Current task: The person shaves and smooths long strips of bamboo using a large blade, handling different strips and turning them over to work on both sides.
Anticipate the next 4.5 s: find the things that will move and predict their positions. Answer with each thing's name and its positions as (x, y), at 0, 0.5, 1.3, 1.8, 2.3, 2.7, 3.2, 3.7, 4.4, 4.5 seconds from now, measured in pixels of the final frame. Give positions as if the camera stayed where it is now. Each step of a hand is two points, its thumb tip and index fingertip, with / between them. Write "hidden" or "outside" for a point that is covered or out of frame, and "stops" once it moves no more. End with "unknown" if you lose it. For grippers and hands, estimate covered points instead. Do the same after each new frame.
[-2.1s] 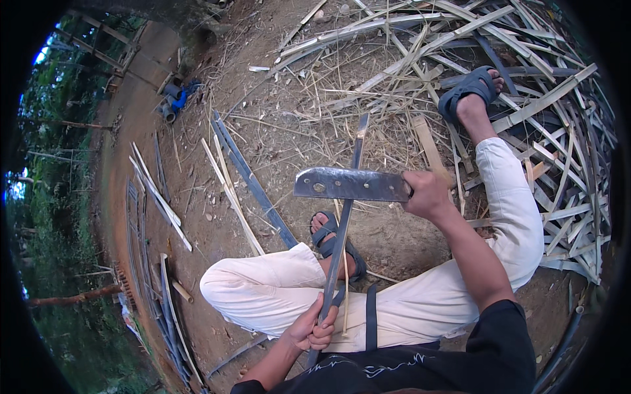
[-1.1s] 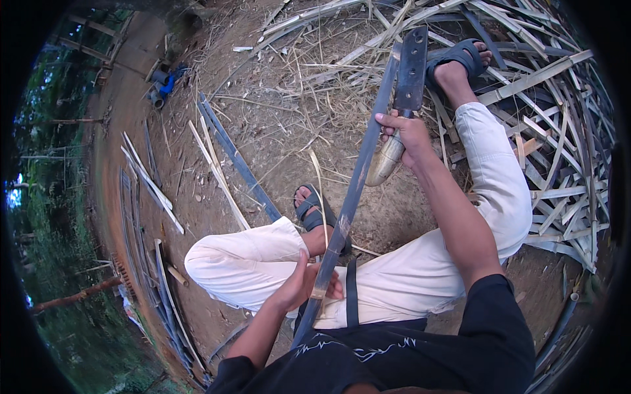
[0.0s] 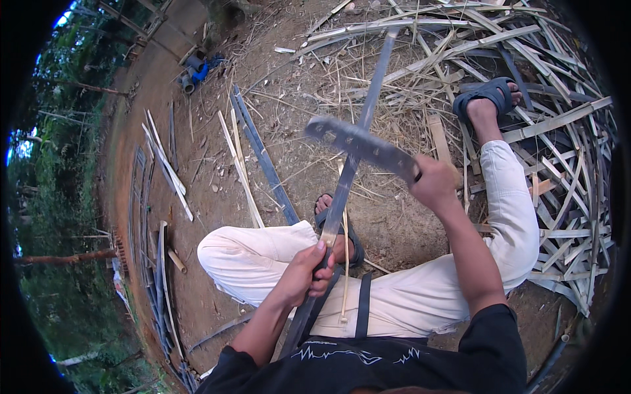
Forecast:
large knife with wooden handle: (380, 153) (353, 210) (427, 125) (423, 149) (418, 163) (418, 163) (418, 163) (424, 159) (322, 186) (309, 200)
dark-skinned bamboo strip: (340, 197) (335, 183) (346, 225) (261, 178) (157, 79) (242, 76) (213, 166) (195, 176) (247, 209) (248, 215)
left hand: (320, 242)/(330, 265) (309, 245)/(319, 269) (301, 299)/(305, 320) (238, 237)/(254, 259) (159, 99)/(201, 99) (214, 117)/(252, 92) (81, 158)/(100, 148) (132, 200)/(158, 193) (164, 248)/(204, 256) (162, 254)/(203, 264)
right hand: (413, 162)/(422, 163) (390, 205)/(398, 199) (438, 147)/(441, 149) (431, 166)/(439, 165) (352, 187)/(349, 170) (374, 181)/(385, 186) (381, 180)/(390, 171) (432, 191)/(443, 173) (359, 213)/(367, 193) (352, 224)/(358, 204)

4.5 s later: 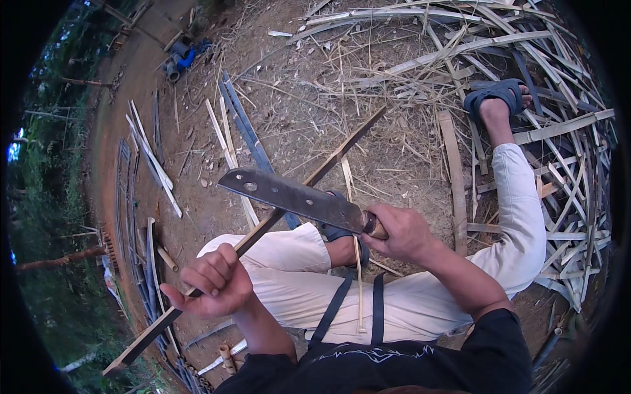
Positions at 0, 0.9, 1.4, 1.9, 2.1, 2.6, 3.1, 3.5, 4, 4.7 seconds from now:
large knife with wooden handle: (317, 205) (392, 145) (414, 141) (305, 214) (310, 208) (356, 159) (391, 131) (397, 130) (403, 131) (358, 150)
dark-skinned bamboo strip: (256, 233) (267, 218) (264, 214) (250, 216) (245, 221) (247, 210) (243, 208) (244, 203) (238, 207) (248, 203)
left hand: (158, 291)/(208, 295) (170, 272)/(199, 290) (165, 263)/(192, 279) (161, 312)/(181, 268) (159, 311)/(179, 266) (154, 304)/(175, 262) (151, 294)/(172, 255) (150, 290)/(173, 253) (150, 293)/(170, 253) (154, 295)/(184, 266)
right hand: (368, 232)/(374, 211) (415, 172)/(420, 164) (422, 163)/(427, 155) (353, 244)/(354, 225) (356, 237)/(362, 222) (382, 189)/(389, 182) (403, 162)/(410, 155) (408, 163)/(415, 154) (414, 160)/(422, 154) (389, 190)/(397, 180)

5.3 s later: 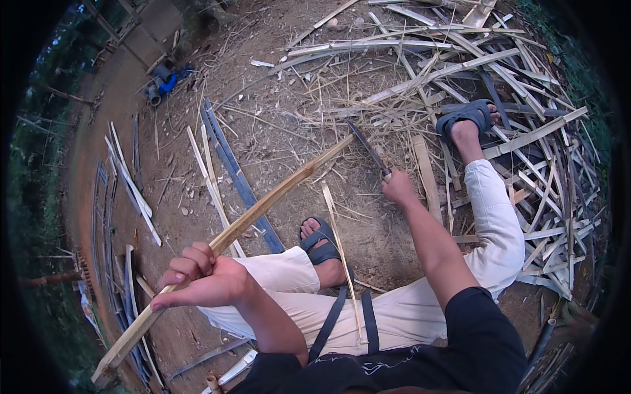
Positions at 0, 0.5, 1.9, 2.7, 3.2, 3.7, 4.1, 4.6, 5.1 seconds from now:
large knife with wooden handle: (375, 158) (396, 191) (396, 191) (398, 190) (406, 171) (330, 272) (387, 171) (390, 167) (415, 159)
dark-skinned bamboo strip: (232, 232) (175, 174) (170, 127) (272, 188) (314, 219) (327, 229) (347, 250) (338, 243) (330, 240)
left hand: (152, 309)/(182, 277) (61, 222)/(89, 213) (110, 145)/(162, 120) (247, 219)/(283, 250) (296, 255)/(316, 276) (325, 270)/(330, 282) (336, 290)/(334, 299) (323, 305)/(319, 315) (316, 284)/(331, 296)
right hand: (384, 183)/(391, 178) (403, 189)/(418, 177) (344, 235)/(356, 237) (395, 214)/(410, 195) (403, 199)/(416, 182) (379, 259)/(356, 253) (415, 200)/(410, 179) (418, 185)/(416, 168) (418, 186)/(422, 168)

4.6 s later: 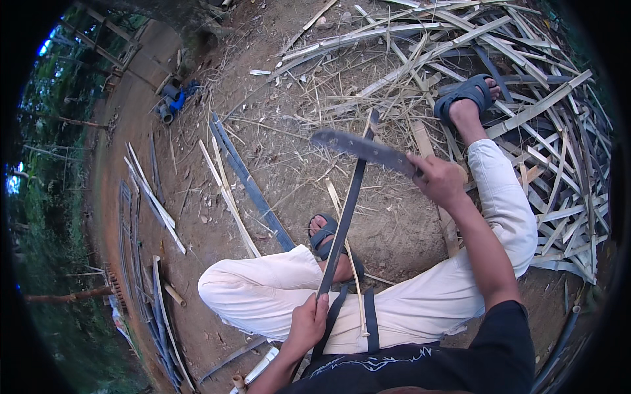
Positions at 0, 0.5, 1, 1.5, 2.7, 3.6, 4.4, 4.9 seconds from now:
large knife with wooden handle: (385, 157) (406, 145) (381, 144) (352, 207) (348, 234) (365, 219) (400, 179) (381, 164)
dark-skinned bamboo strip: (340, 236) (329, 233) (335, 233) (322, 237) (342, 240) (345, 253) (179, 267) (248, 242)
left hand: (326, 298)/(323, 308) (316, 277)/(333, 289) (318, 285)/(326, 306) (310, 287)/(314, 314) (344, 294)/(334, 316) (340, 310)/(326, 328) (194, 291)/(214, 307) (256, 239)/(263, 250)
right hand: (419, 172)/(415, 155) (417, 173)/(418, 154) (413, 174)/(410, 152) (393, 215)/(383, 196) (389, 222)/(381, 211) (404, 194)/(396, 184) (418, 196)/(416, 177) (430, 207)/(430, 189)

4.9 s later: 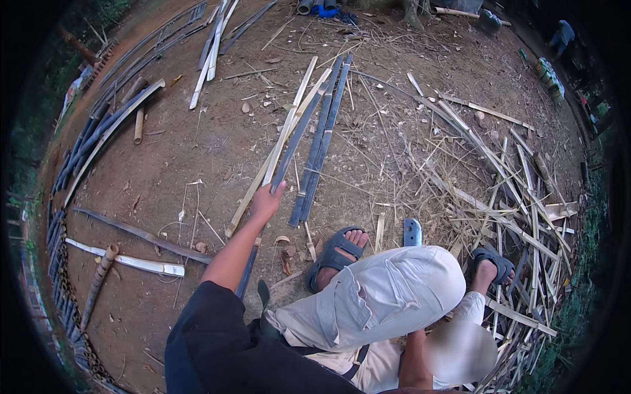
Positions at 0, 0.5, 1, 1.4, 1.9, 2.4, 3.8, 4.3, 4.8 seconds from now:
large knife with wooden handle: (412, 236) (415, 244) (398, 254) (401, 263) (407, 271) stops
dark-skinned bamboo strip: (277, 177) (306, 115) stops
wide bamboo strip with pale inner face: (521, 272) (521, 272) (521, 272) (521, 272) (521, 272) (513, 278) (508, 292) (524, 311) (536, 363)
left hand: (285, 182)/(275, 194) (384, 143)/(373, 123) (420, 355)/(416, 342) outside/(436, 393) unknown
right hand: (406, 294)/(418, 283) (409, 298)/(417, 292) (403, 288)/(407, 284) (398, 278)/(403, 278) (477, 298)/(478, 298) (505, 290)/(507, 295) (492, 309)/(498, 317) (513, 335)/(510, 346) unknown

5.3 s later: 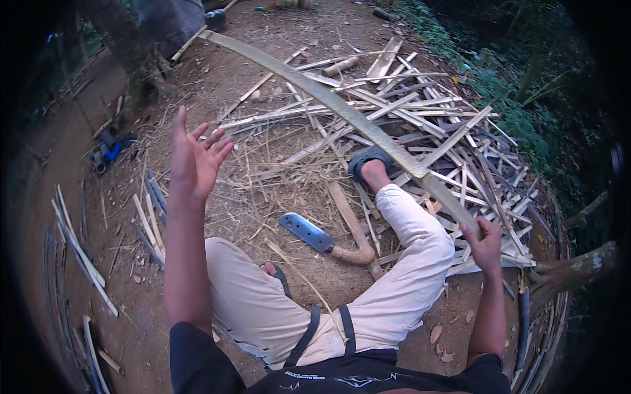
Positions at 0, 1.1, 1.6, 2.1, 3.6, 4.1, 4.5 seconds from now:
large knife with wooden handle: (324, 243) (322, 244) (337, 257) (324, 269) (323, 275) (330, 274) (332, 278)
wide bamboo strip with pale inner face: (360, 120) (119, 194) (135, 148) (143, 156) (177, 165) (156, 163) (145, 151)
left hand: (186, 109)/(210, 125) (74, 190)/(114, 187) (110, 135)/(147, 156) (105, 136)/(138, 150) (120, 131)/(134, 145) (104, 139)/(136, 147) (102, 170)/(148, 138)
right hand: (464, 227)/(469, 234) (330, 259)/(339, 249) (337, 281)/(342, 279) (335, 293)/(336, 299) (331, 297)/(337, 290) (325, 288)/(349, 261) (334, 297)/(335, 287)

